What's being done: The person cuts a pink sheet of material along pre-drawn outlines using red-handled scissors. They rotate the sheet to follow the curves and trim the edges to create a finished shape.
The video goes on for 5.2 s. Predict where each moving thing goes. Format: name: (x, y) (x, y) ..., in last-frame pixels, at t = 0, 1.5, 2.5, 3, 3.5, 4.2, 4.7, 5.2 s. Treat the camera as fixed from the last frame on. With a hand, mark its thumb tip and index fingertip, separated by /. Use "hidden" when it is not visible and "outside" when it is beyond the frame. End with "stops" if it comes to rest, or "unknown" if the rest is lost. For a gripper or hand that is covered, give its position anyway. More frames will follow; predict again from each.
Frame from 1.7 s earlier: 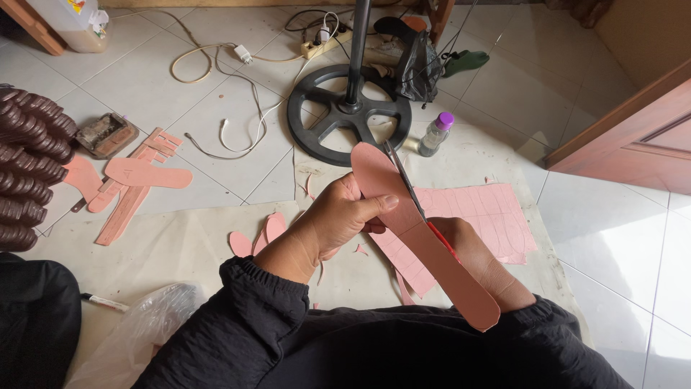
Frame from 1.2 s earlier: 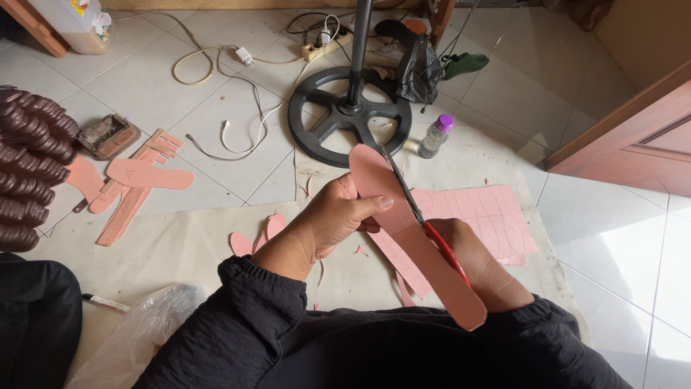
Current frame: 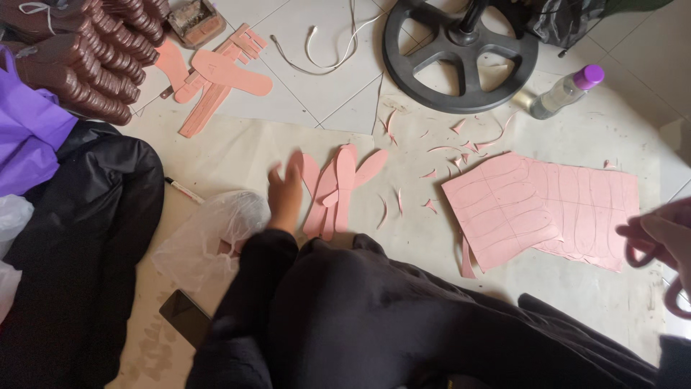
red-handled scissors: (661, 254) outside (651, 180) outside (669, 143) (589, 132) (663, 138) (524, 141)
pink sheet with drawn outlines: (499, 209) (528, 203) outside outside (629, 76) outside hidden hidden
left hand: (296, 153)/(277, 153) (458, 194)/(456, 180) (493, 104)/(491, 96) (484, 108)/(479, 98) (450, 90)/(458, 72) (466, 80)/(461, 53) (523, 144)/(538, 128) (486, 72)/(493, 65)
right hand: (643, 213)/(634, 222) outside/(690, 224) (612, 170)/(591, 178) (624, 166)/(612, 165) (609, 147)/(621, 147) (531, 133)/(539, 147) (579, 135)/(595, 135) (484, 166)/(478, 170)

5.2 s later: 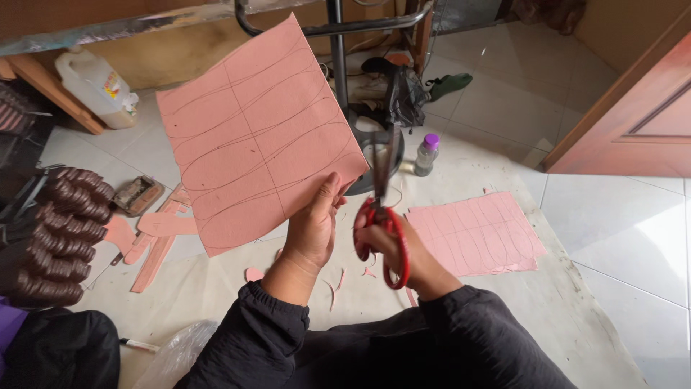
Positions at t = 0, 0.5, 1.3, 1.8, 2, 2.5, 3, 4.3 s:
red-handled scissors: (379, 206) (392, 208) (385, 208) (392, 209) (394, 212) (405, 217) (415, 216) (411, 219)
pink sheet with drawn outlines: (259, 135) (261, 146) (252, 168) (259, 168) (261, 164) (273, 161) (287, 146) (296, 130)
left hand: (332, 174)/(341, 167) (365, 187)/(383, 208) (357, 192)/(385, 208) (362, 190)/(388, 217) (359, 192)/(391, 188) (366, 191)/(390, 182) (370, 193)/(390, 185) (369, 189)/(382, 181)
right hand: (361, 232)/(360, 236) (374, 226)/(372, 232) (372, 224)/(373, 231) (377, 229)/(379, 239) (385, 230)/(388, 244) (396, 231)/(394, 243) (404, 229)/(399, 238) (398, 237)/(397, 241)

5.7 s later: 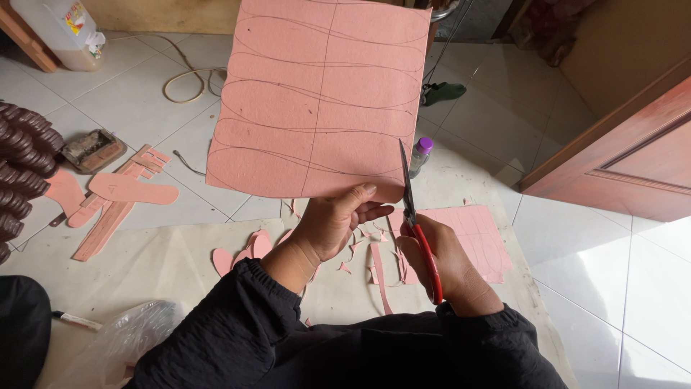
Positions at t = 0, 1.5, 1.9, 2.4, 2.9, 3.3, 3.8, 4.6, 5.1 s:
red-handled scissors: (411, 218) (401, 220) (400, 222) (396, 227) (402, 230) (405, 233) (401, 232) stops
pink sheet with drawn outlines: (321, 97) (371, 81) (377, 79) (378, 80) (389, 78) (399, 81) (399, 85) (415, 99) (424, 95)
left hand: (371, 185)/(389, 181) (375, 181)/(386, 182) (371, 184)/(383, 183) (366, 185)/(374, 187) (365, 188)/(374, 188) (367, 189)/(379, 188) (362, 187)/(376, 187) (364, 195)/(379, 196) (366, 195)/(380, 194)
right hand: (402, 241)/(408, 243) (386, 240)/(387, 245) (388, 246)/(388, 249) (386, 249)/(386, 255) (395, 252)/(399, 257) (397, 247)/(403, 262) (395, 251)/(401, 263) (386, 257)/(392, 262) (391, 259)/(398, 266)

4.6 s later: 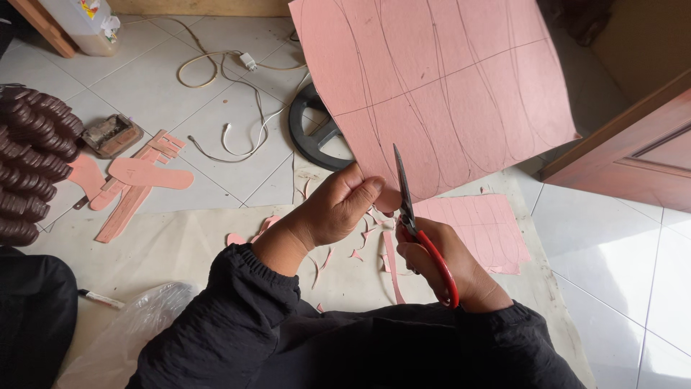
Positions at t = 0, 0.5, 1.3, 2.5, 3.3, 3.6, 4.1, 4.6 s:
red-handled scissors: (409, 223) (413, 223) (413, 216) (407, 220) (401, 217) (399, 217) (390, 227) (383, 227)
pink sheet with drawn outlines: (434, 81) (444, 76) (443, 72) (450, 92) (437, 91) (426, 92) (432, 114) (423, 123)
left hand: (378, 182)/(394, 184) (380, 183)/(395, 181) (376, 165)/(381, 168) (364, 146)/(367, 159) (359, 144)/(363, 156) (351, 143)/(356, 162) (353, 145)/(360, 152) (350, 144)/(355, 147)
right hand: (400, 246)/(405, 251) (405, 248)/(411, 255) (409, 238)/(413, 246) (399, 246)/(403, 255) (397, 239)/(398, 252) (394, 241)/(396, 252) (382, 251)/(385, 261) (374, 250)/(377, 262)

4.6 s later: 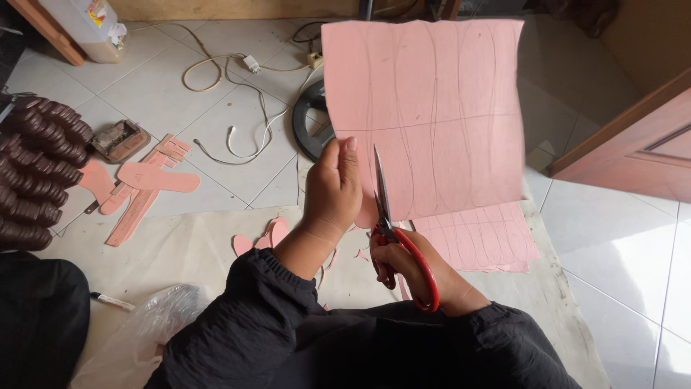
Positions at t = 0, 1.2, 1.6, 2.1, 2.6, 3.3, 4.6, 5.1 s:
red-handled scissors: (387, 227) (386, 226) (396, 226) (403, 225) (407, 223) (402, 223) (405, 220) (396, 225)
pink sheet with drawn outlines: (425, 121) (431, 113) (432, 109) (433, 102) (434, 99) (433, 105) (442, 108) (424, 112)
left hand: (352, 143)/(357, 146) (348, 141)/(356, 152) (356, 147)/(365, 160) (358, 149)/(367, 160) (360, 147)/(369, 155) (359, 146)/(368, 156) (364, 149)/(375, 159) (335, 136)/(342, 150)
right hand: (378, 250)/(382, 262) (377, 250)/(382, 259) (380, 243)/(384, 257) (387, 244)/(395, 262) (394, 241)/(395, 252) (392, 240)/(394, 252) (393, 236)/(404, 260) (386, 245)/(394, 261)

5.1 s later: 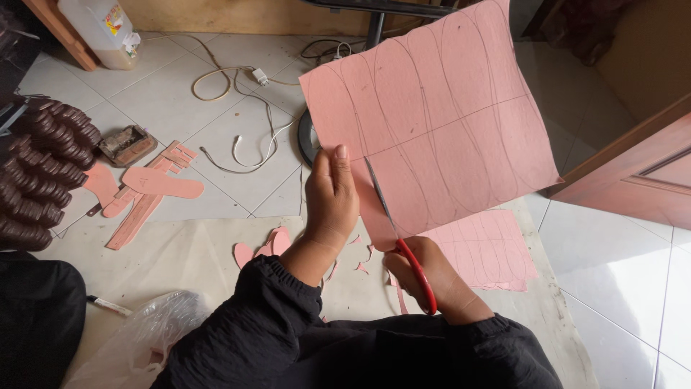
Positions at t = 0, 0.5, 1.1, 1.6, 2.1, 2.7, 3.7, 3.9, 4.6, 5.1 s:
pink sheet with drawn outlines: (430, 130) (417, 148) (412, 154) (412, 151) (411, 148) (411, 151) (414, 154) (414, 153) (406, 153) (408, 159)
left hand: (343, 150)/(349, 163) (350, 150)/(352, 157) (349, 152)/(355, 166) (346, 155)/(357, 166) (352, 159)/(365, 164) (350, 158)/(365, 164) (347, 159)/(362, 167) (347, 158)/(362, 166) (334, 149)/(338, 151) (351, 158)/(356, 161)
right hand: (388, 258)/(395, 274) (383, 266)/(387, 285) (382, 260)/(380, 277) (375, 251)/(377, 267) (384, 247)/(387, 275) (376, 244)/(386, 277) (373, 253)/(383, 279) (374, 253)/(383, 279) (380, 260)/(388, 277) (379, 257)/(388, 279)

